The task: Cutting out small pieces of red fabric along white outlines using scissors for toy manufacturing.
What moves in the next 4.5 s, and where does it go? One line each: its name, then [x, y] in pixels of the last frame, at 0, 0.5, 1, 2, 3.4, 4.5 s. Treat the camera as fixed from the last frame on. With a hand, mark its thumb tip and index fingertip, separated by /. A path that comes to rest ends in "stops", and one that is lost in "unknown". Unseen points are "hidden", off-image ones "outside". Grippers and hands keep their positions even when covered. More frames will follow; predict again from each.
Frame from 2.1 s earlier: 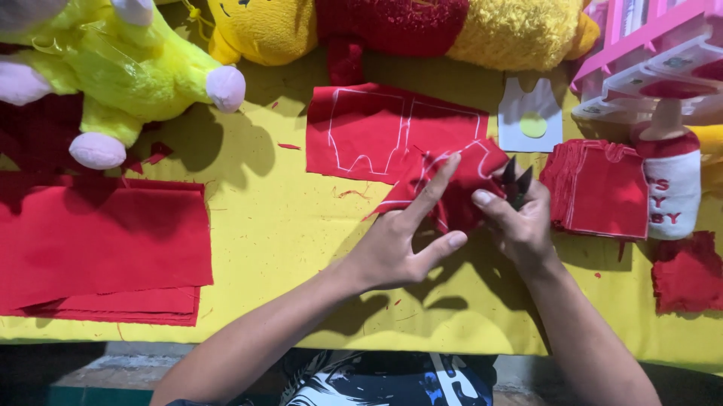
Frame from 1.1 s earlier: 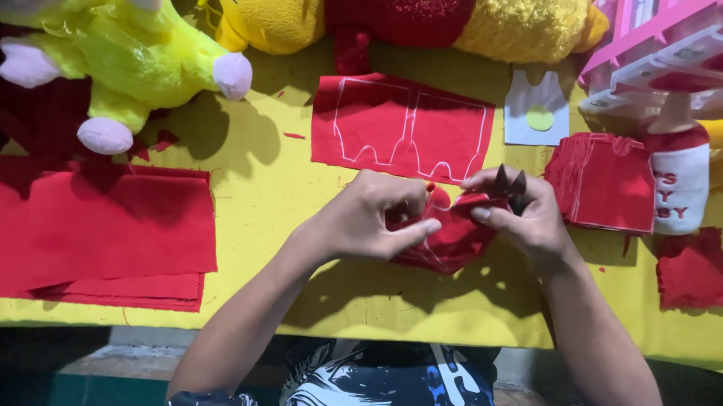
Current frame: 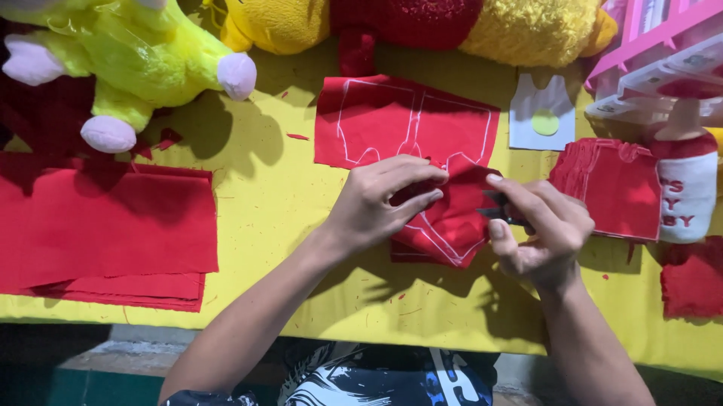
small red fabric piece with white outlines: [448, 214] [439, 217] [436, 225] [438, 228] stops
black thread snips: [505, 210] [478, 201] [470, 203] [472, 205] [475, 210] [479, 212]
left hand: [440, 195]/[446, 177] [436, 189]/[445, 178] [440, 198]/[450, 187] [443, 204]/[455, 192] [449, 209]/[462, 195] [452, 212]/[465, 194]
right hand: [488, 224]/[490, 182] [467, 205]/[464, 182] [462, 204]/[457, 189] [465, 205]/[456, 195] [458, 208]/[454, 199] [458, 207]/[456, 205]

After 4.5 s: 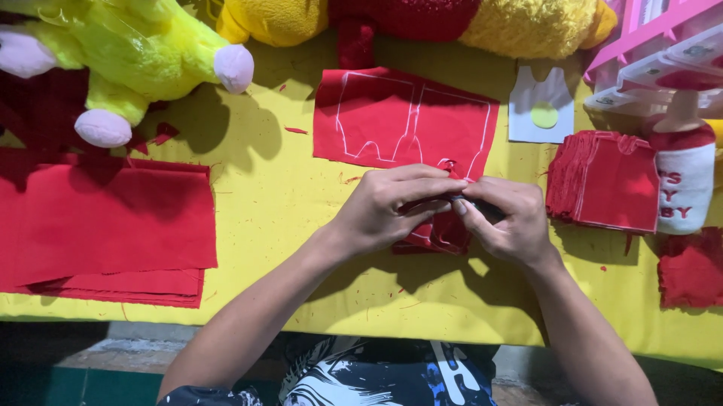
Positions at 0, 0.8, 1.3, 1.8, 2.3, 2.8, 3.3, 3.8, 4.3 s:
left hand: [453, 206]/[466, 187] [446, 198]/[464, 178] [443, 192]/[462, 168] [446, 195]/[465, 177] [444, 197]/[465, 180] [443, 198]/[464, 181] [450, 200]/[464, 179] stops

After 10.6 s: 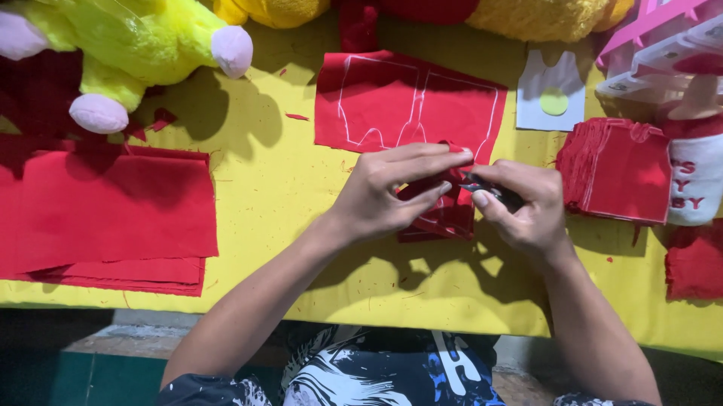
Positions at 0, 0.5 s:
left hand: [450, 184]/[466, 160] [456, 206]/[472, 148]

